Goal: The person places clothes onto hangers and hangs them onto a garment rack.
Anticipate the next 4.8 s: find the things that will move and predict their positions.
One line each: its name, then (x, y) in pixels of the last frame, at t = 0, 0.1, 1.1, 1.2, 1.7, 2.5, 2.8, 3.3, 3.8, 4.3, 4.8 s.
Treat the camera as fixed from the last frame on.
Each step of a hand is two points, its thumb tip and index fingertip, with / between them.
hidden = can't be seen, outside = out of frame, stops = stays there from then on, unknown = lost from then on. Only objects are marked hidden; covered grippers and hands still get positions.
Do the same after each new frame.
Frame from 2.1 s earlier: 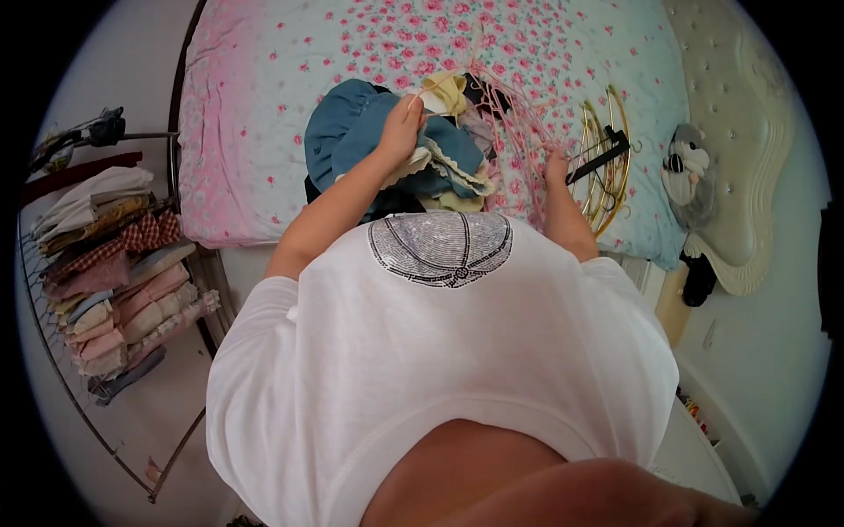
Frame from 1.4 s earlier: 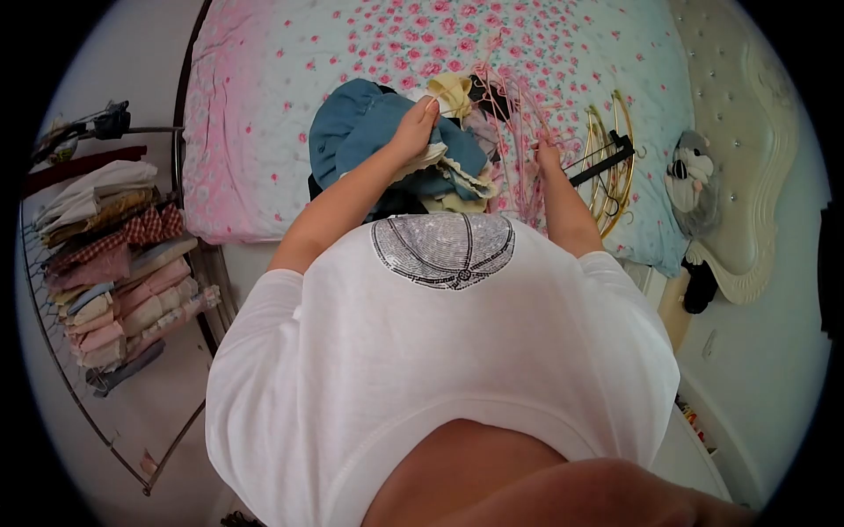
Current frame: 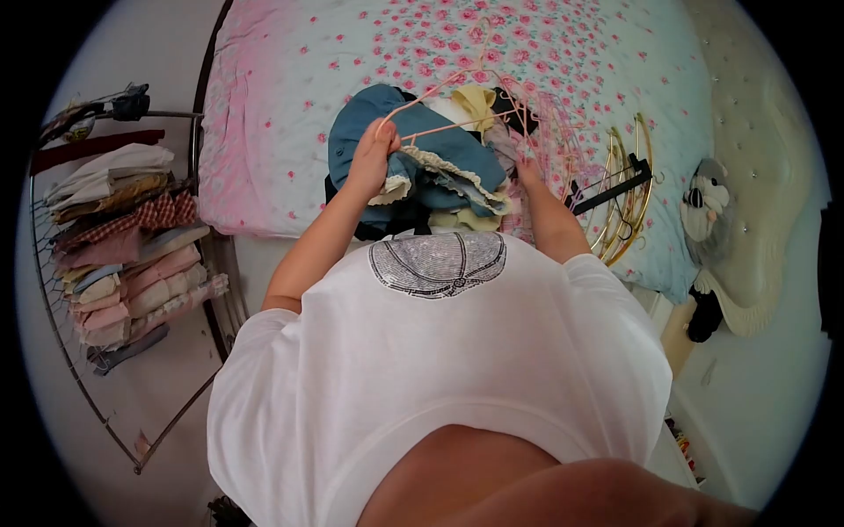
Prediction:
blue dress with cream lace trim: (411, 152) (408, 154) (395, 169) (391, 176) (371, 205) (360, 232) (356, 230) (369, 213) (371, 191) (373, 202) (389, 200)
peach-pink plastic hanger: (464, 99) (463, 98) (450, 122) (450, 127) (459, 161) (459, 196) (466, 192) (413, 156) (446, 131) (462, 165) (420, 144)
bunch of pink hangers: (547, 148) (552, 152) (549, 174) stops
left hand: (386, 120)/(390, 140) (384, 122)/(388, 139) (362, 131)/(367, 148) (375, 137)/(377, 153) (371, 169)/(374, 152) (368, 185)/(380, 177) (367, 187)/(378, 183) (379, 164)/(383, 143) (349, 147)/(344, 121) (362, 184)/(360, 153) (322, 169)/(321, 154)
right hand: (515, 158)/(518, 157) (525, 155)/(526, 156) (501, 121)/(510, 105) (487, 120)/(494, 100) (533, 152)/(526, 159) (506, 192)/(510, 188) (514, 185)/(518, 181) (455, 155)/(468, 151) (443, 169)/(464, 154) (439, 166)/(454, 149) (521, 183)/(517, 175)

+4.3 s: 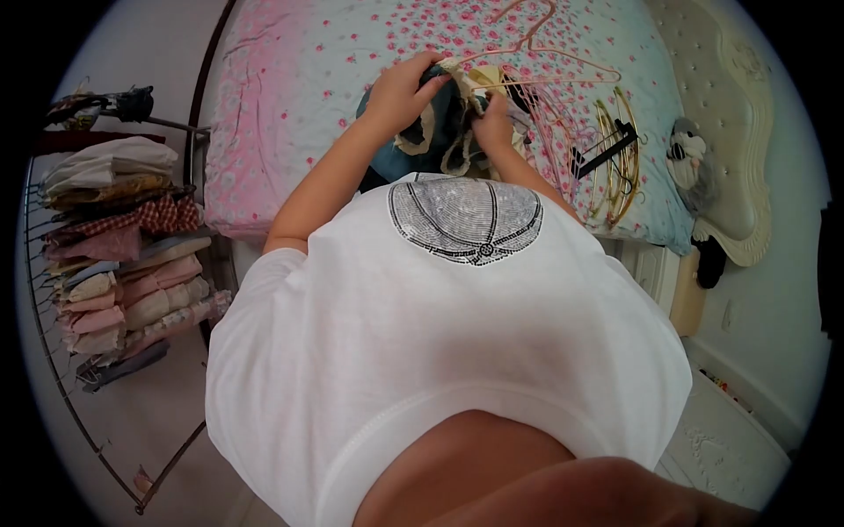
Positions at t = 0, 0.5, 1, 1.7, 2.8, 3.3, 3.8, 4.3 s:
blue dress with cream lace trim: (429, 129) (437, 136) (439, 133) (441, 137) (450, 138) (442, 141) (390, 146) (378, 177)
peach-pink plastic hanger: (527, 62) (465, 85) (459, 86) (455, 87) (477, 72) (440, 56) (292, 60) (254, 61)
left hand: (446, 80)/(441, 61) (393, 86)/(391, 76) (387, 86)/(382, 76) (382, 92)/(377, 81) (389, 90)/(383, 82) (360, 88)/(353, 85) (268, 161)/(210, 196) (274, 257)/(261, 260)
right hand: (476, 111)/(487, 96) (541, 126)/(536, 123) (549, 114)/(547, 117) (552, 115)/(548, 118) (546, 101)/(548, 95) (517, 70)/(521, 65) (392, 6)/outside outside

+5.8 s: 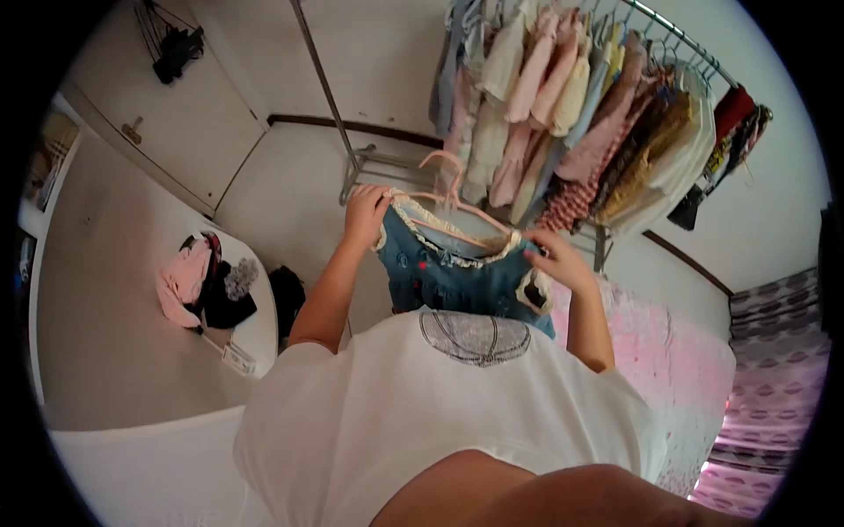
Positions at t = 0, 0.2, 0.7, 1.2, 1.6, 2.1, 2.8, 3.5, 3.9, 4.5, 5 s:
blue dress with cream lace trim: (459, 279) (461, 278) (452, 278) (492, 293) (476, 442) (254, 500) (247, 441) (371, 360) (429, 326) (410, 321) (412, 297)
peach-pink plastic hanger: (451, 213) (455, 207) (494, 167) (534, 155) (586, 231) (86, 165) (236, 203) (540, 96) (568, 96) (519, 125) (529, 133)
left hand: (388, 198)/(388, 190) (389, 184)/(390, 172) (478, 241)/(471, 203) (550, 278)/(549, 228) (531, 503)/(543, 454) unknown
right hand: (529, 255)/(524, 238) (540, 270)/(533, 254) (540, 275)/(538, 251) (558, 281)/(561, 258) (568, 494)/(581, 475) unknown

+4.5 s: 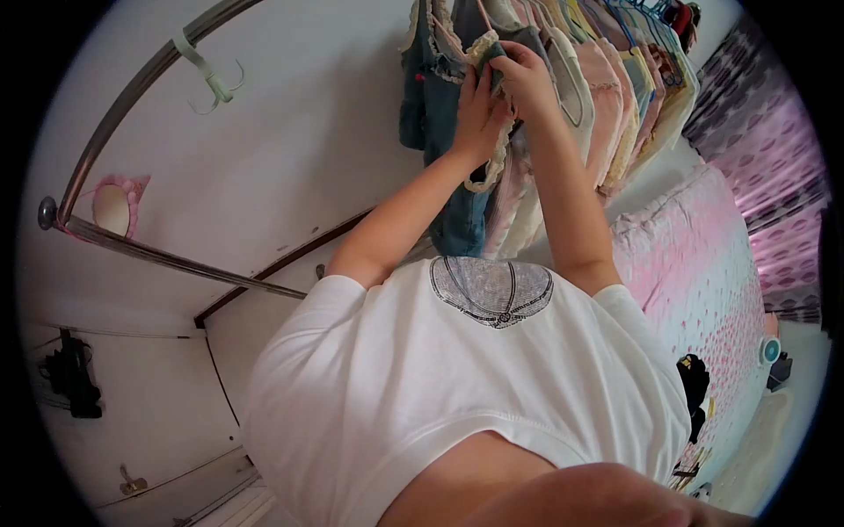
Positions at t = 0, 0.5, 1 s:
blue dress with cream lace trim: (452, 138) (448, 120) (480, 135)
left hand: (506, 98)/(484, 63) (507, 149)/(487, 111) (557, 254)/(553, 222)
right hand: (492, 56)/(488, 45) (511, 96)/(514, 80) (554, 241)/(553, 230)

